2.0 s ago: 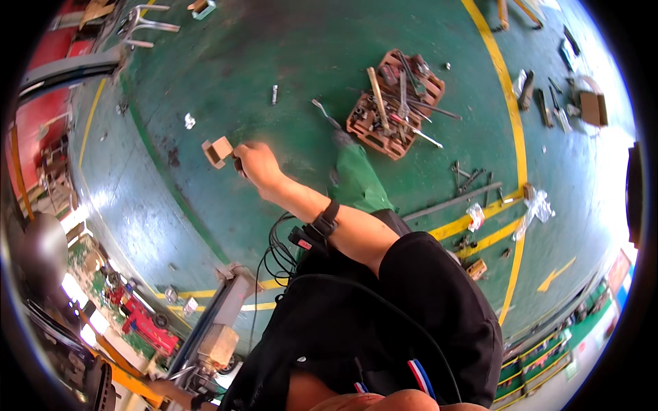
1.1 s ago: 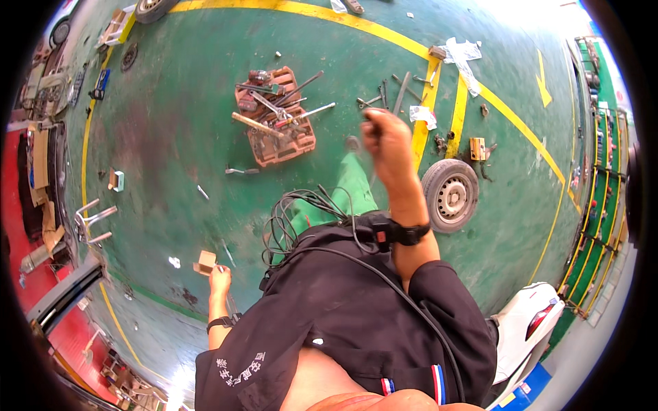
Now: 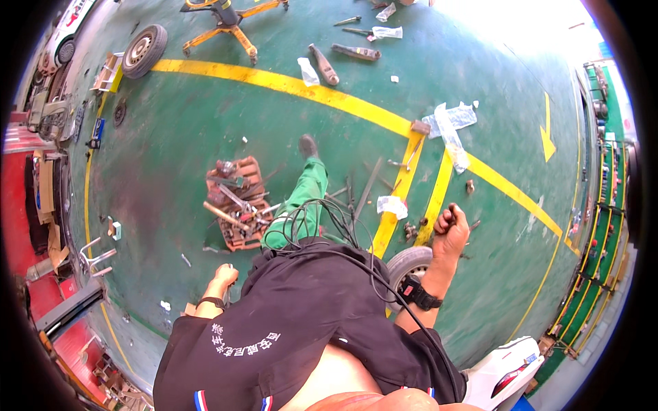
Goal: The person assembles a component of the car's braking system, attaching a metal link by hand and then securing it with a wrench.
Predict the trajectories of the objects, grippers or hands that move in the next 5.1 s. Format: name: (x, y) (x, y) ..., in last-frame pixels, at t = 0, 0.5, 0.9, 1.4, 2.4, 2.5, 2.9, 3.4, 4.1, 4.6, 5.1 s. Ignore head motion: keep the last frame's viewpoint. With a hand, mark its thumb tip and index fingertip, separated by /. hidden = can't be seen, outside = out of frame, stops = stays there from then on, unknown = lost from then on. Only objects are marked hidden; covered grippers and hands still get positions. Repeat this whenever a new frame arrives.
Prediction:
silver metal wrenches: (214, 286) (213, 197) (245, 187) (289, 161) hidden hidden hidden hidden hidden (442, 129) (452, 134)
long-handled socket wrench: (357, 32) (357, 32) (357, 32) (357, 32) (360, 36) (360, 35) (331, 1) outside outside (270, 10) (283, 38)
left hand: (233, 272)/(234, 274) (222, 146)/(224, 143) (245, 153)/(248, 156) (283, 142)/(287, 147) (385, 150)/(387, 152) (382, 148)/(385, 149) (351, 167)/(352, 171) (344, 160)/(344, 165) (400, 135)/(402, 135) (423, 137)/(423, 132) (437, 154)/(436, 151)
right hand: (457, 207)/(451, 206) (470, 88)/(465, 88) (452, 23)/(449, 25) outside (364, 39)/(366, 37) (363, 40)/(367, 38) (330, 4)/(331, 9) outside outside (268, 11)/(272, 12) (272, 42)/(275, 41)

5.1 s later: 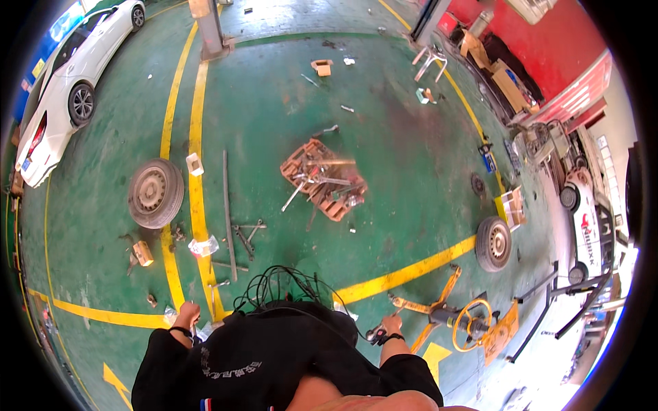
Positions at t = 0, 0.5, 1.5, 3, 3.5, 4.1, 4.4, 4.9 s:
silver metal wrenches: (194, 331) (185, 247) (201, 116) outside stops
long-handled socket wrench: (380, 327) (367, 317) hidden hidden hidden hidden hidden hidden
left hand: (196, 308)/(198, 310) (181, 293)/(181, 294) (211, 108)/(209, 111) outside stops
right hand: (386, 318)/(385, 320) (345, 308)/(351, 310) (405, 129)/(399, 127) outside outside stops

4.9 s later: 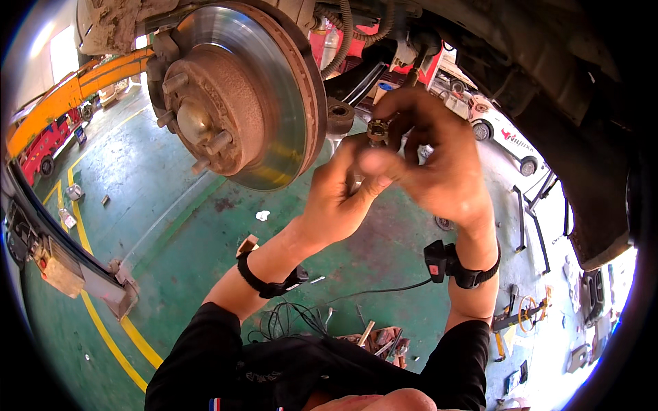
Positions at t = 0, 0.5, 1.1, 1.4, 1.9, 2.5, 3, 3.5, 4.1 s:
silver metal wrenches: (356, 185) (359, 187) (358, 186) (357, 187) (328, 228) (230, 245) (286, 269) (282, 260) (265, 206)
tie rod end link with ball joint: (408, 82) (405, 90) (402, 91) (404, 89) (389, 109) (387, 110) (384, 113) (392, 116) (391, 120)
left hand: (388, 177)/(378, 144) (390, 178)/(380, 153) (389, 178)/(380, 144) (391, 176)/(379, 137) (354, 211)/(346, 166) (262, 225)/(244, 185) (318, 250)/(316, 218) (312, 244)/(309, 207) (352, 177)/(365, 122)
right hand: (375, 140)/(388, 108) (376, 147)/(384, 114) (378, 141)/(378, 113) (392, 134)/(381, 113) (418, 134)/(397, 142) (377, 145)/(386, 131) (375, 142)/(366, 159) (376, 137)/(362, 151) (373, 143)/(358, 149)

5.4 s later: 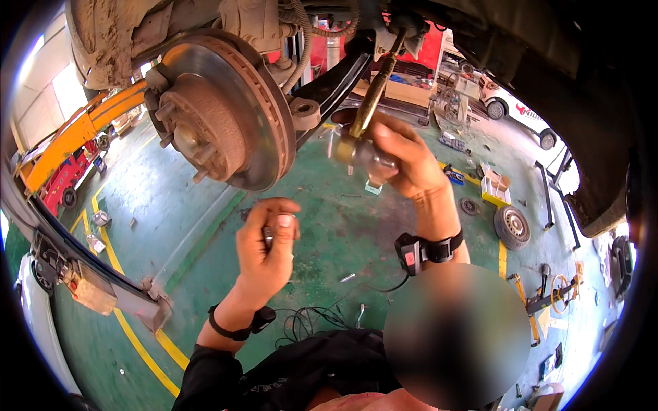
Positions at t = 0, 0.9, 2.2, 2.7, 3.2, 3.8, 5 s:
silver metal wrenches: (268, 237) (184, 214) (196, 189) (196, 186) (202, 182) (152, 160) (154, 139)
tie rod end link with ball joint: (366, 111) (363, 93) (357, 97) (356, 96) (354, 93) (359, 78) (363, 92)
brake disc and hub assembly: (219, 113) (224, 111) (232, 108) (232, 106) (235, 107) (247, 105) (242, 103)
left hand: (286, 214)/(293, 210) (192, 187)/(184, 179) (207, 155)/(197, 152) (208, 153)/(200, 153) (218, 152)/(211, 149) (147, 74)/(150, 65) (167, 58)/(174, 50)
right hand: (377, 131)/(343, 120) (310, 139)/(341, 119) (329, 134)/(352, 124) (329, 138)/(352, 120) (323, 128)/(349, 118) (334, 126)/(336, 94) (334, 126)/(352, 128)

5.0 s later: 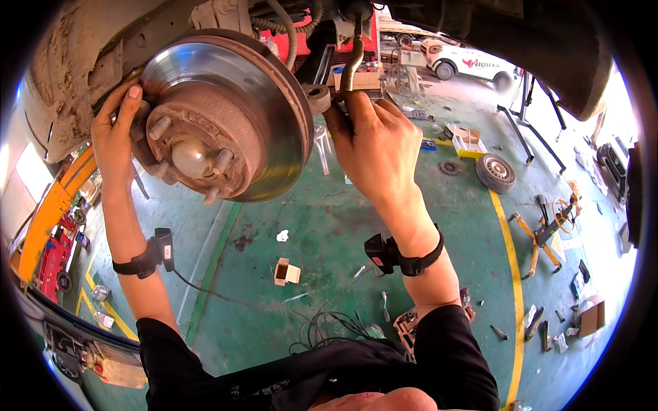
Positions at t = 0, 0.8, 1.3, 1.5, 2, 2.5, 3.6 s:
silver metal wrenches: (139, 182) (136, 179) (139, 182) (138, 180) (128, 188) hidden (185, 84)
tie rod end link with ball joint: (349, 74) (355, 79) (355, 70) (353, 94) (345, 127) (341, 124) hidden
brake disc and hub assembly: (221, 121) (211, 124) (204, 122) (201, 120) (169, 124) (170, 120) (276, 167)
left hand: (136, 88)/(138, 82) (127, 94)/(129, 86) (122, 91)/(124, 88) (121, 88)/(126, 85) (97, 93)/(111, 82) (97, 101)/(113, 86) (368, 42)/(354, 38)
right hand: (329, 113)/(347, 110) (340, 125)/(343, 121) (324, 125)/(330, 101) (360, 76)/(354, 77) (361, 82)/(346, 94) (345, 85)/(342, 95) (330, 78)/(329, 97)

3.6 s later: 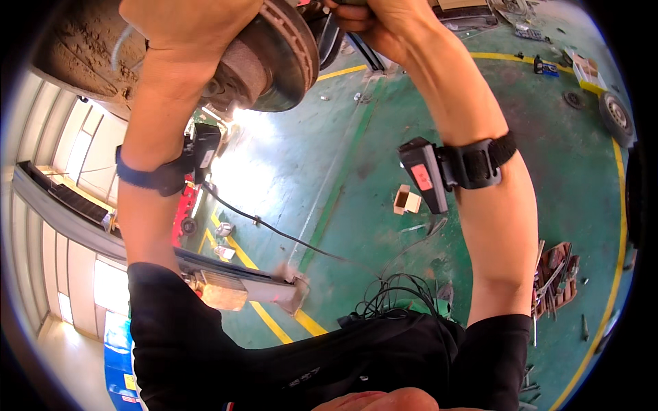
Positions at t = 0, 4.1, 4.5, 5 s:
right hand: outside outside outside (398, 17)/(380, 26)

